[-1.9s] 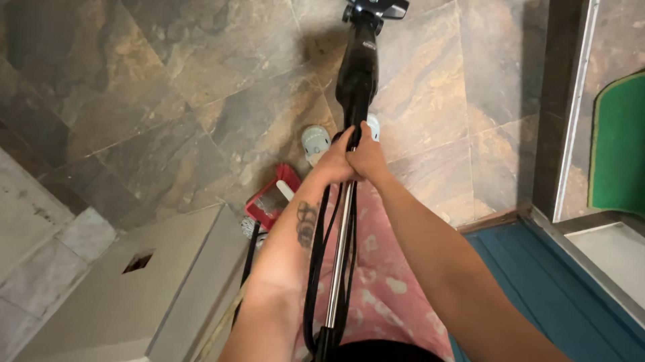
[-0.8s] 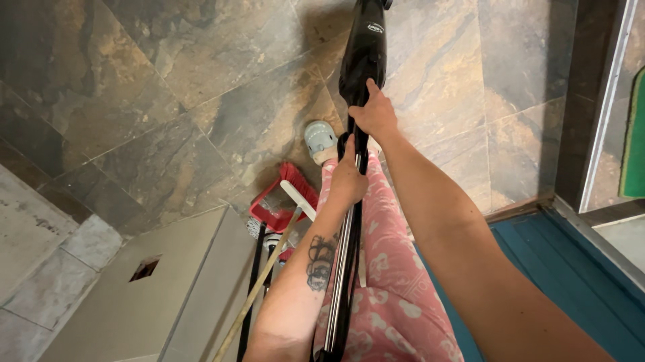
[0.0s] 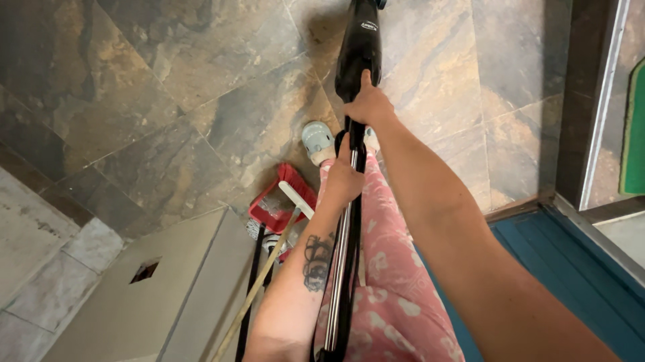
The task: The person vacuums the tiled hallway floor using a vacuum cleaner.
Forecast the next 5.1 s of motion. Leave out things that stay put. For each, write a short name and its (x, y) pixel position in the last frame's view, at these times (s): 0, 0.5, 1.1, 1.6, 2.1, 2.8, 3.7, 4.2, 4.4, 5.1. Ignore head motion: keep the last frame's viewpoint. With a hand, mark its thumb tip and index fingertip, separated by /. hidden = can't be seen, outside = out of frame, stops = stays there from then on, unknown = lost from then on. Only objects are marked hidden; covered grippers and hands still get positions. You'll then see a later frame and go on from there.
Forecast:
black stick vacuum cleaner: (355, 131) (355, 122) (354, 125) (347, 115) (337, 122) (321, 151) (264, 263) (240, 296) (224, 291) (166, 344)
left hand: (357, 170)/(342, 132) (356, 184)/(350, 174) (353, 223)/(342, 196) (338, 302)/(323, 248) (303, 357)/(268, 297) outside/(308, 318) outside outside outside/(293, 361) (214, 264)/(209, 254)
right hand: (349, 110)/(372, 68) (347, 140)/(358, 129) (344, 153)/(338, 154) (346, 109)/(340, 115) (337, 107)/(320, 109) (326, 134)/(320, 144) (294, 203)/(300, 210) (292, 240)/(288, 229) (257, 224)/(265, 220) outside/(229, 361)

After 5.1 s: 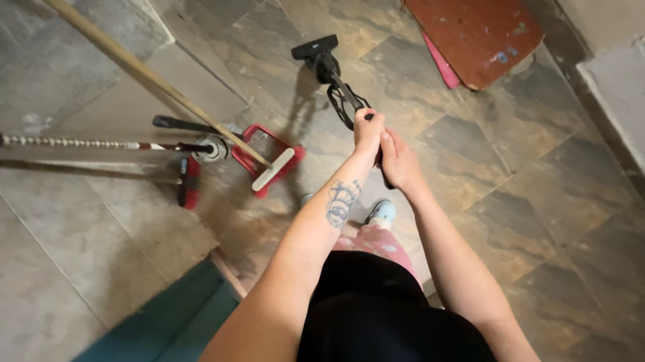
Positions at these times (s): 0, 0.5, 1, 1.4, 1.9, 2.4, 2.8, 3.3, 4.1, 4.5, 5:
black stick vacuum cleaner: (340, 86) (387, 116) (367, 72) (334, 25) (335, 51) (341, 87) (291, 57) (231, 17) outside outside outside
left hand: (380, 115)/(374, 111) (433, 125)/(422, 122) (421, 93)/(409, 91) (393, 54)/(381, 54) (390, 70)/(377, 70) (388, 91)/(375, 90) (345, 66)/(334, 66) (284, 30)/(268, 42) (248, 3)/(251, 17) (254, 14)/(258, 20) (272, 14)/(276, 21)
right hand: (385, 134)/(380, 129) (463, 143)/(449, 164) (440, 109)/(421, 104) (408, 65)/(391, 66) (410, 79)/(392, 82) (412, 102)/(393, 107) (359, 77)/(346, 86) (287, 42)/(279, 54) (252, 16)/(247, 28) (264, 29)/(260, 41) (276, 23)/(277, 30)

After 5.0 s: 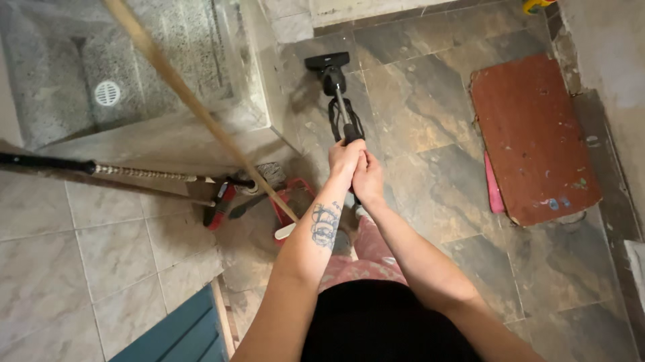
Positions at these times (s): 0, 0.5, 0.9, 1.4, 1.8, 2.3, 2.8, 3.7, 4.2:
black stick vacuum cleaner: (339, 96) (355, 57) (370, 73) (398, 103) (413, 61) (441, 33) outside outside outside
left hand: (361, 143)/(362, 147) (378, 110)/(377, 112) (388, 126)/(387, 128) (405, 153)/(403, 156) (416, 116)/(416, 117) (443, 76)/(441, 80) (462, 33)/(457, 41) outside outside
right hand: (362, 151)/(359, 150) (378, 120)/(375, 121) (388, 135)/(384, 133) (402, 161)/(397, 158) (410, 127)/(400, 129) (434, 91)/(427, 89) (451, 41)/(454, 40) outside outside

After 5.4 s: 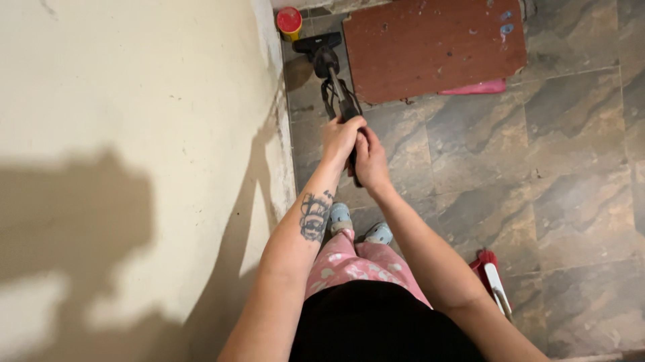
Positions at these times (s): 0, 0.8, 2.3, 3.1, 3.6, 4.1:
black stick vacuum cleaner: (334, 78) (348, 138) (520, 229) (523, 199) (521, 217) (521, 224)
left hand: (360, 119)/(359, 123) (382, 171)/(381, 183) (502, 251)/(495, 254) (496, 232)/(487, 229) (518, 246)/(508, 252) (535, 236)/(517, 243)
right hand: (359, 135)/(353, 128) (384, 186)/(375, 175) (499, 269)/(494, 254) (479, 237)/(477, 225) (514, 255)/(498, 241) (531, 252)/(520, 242)

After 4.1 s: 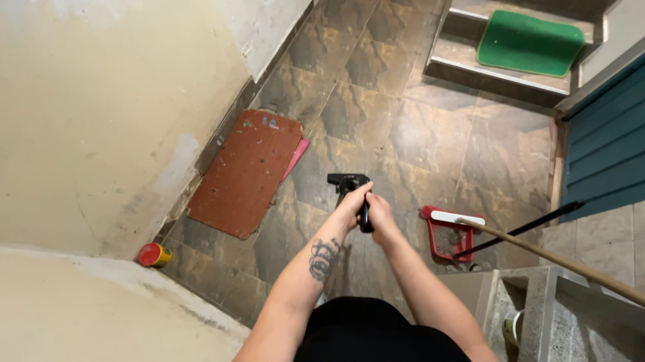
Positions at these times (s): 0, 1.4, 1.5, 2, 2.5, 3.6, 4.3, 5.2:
black stick vacuum cleaner: (352, 188) (372, 138) (377, 134) (407, 95) (465, 16) (454, 8) (408, 132) (417, 162)
left hand: (368, 183)/(369, 196) (377, 71)/(379, 55) (383, 60)/(388, 43) (428, 16)/outside outside outside (438, 69)/(455, 50) (432, 145)/(431, 138)
right hand: (370, 192)/(361, 195) (391, 86)/(390, 74) (380, 96)/(378, 81) (401, 59)/(395, 65) outside outside (394, 110)/(389, 101) (427, 141)/(420, 142)

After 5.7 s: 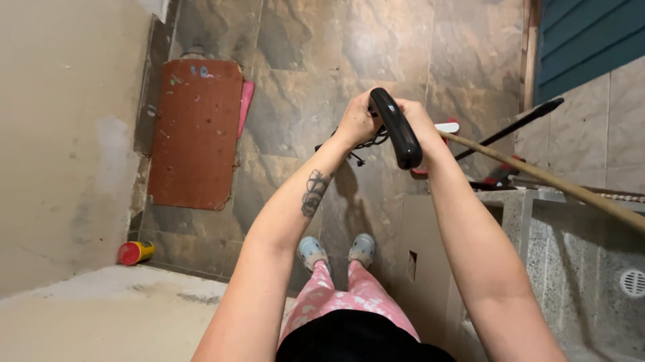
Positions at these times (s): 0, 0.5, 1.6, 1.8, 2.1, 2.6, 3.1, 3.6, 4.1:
black stick vacuum cleaner: (383, 131) (384, 141) (343, 89) (339, 74) (336, 51) (342, 8) outside outside outside
left hand: (389, 110)/(387, 99) (397, 129)/(397, 120) (376, 115)/(375, 108) (378, 97)/(381, 93) (378, 81)/(380, 67) (387, 31)/(386, 21) (372, 3)/outside outside outside
right hand: (386, 111)/(378, 113) (419, 114)/(407, 127) (371, 139)/(379, 118) (375, 112)/(388, 97) (376, 87)/(382, 72) (405, 32)/(392, 11) outside outside outside

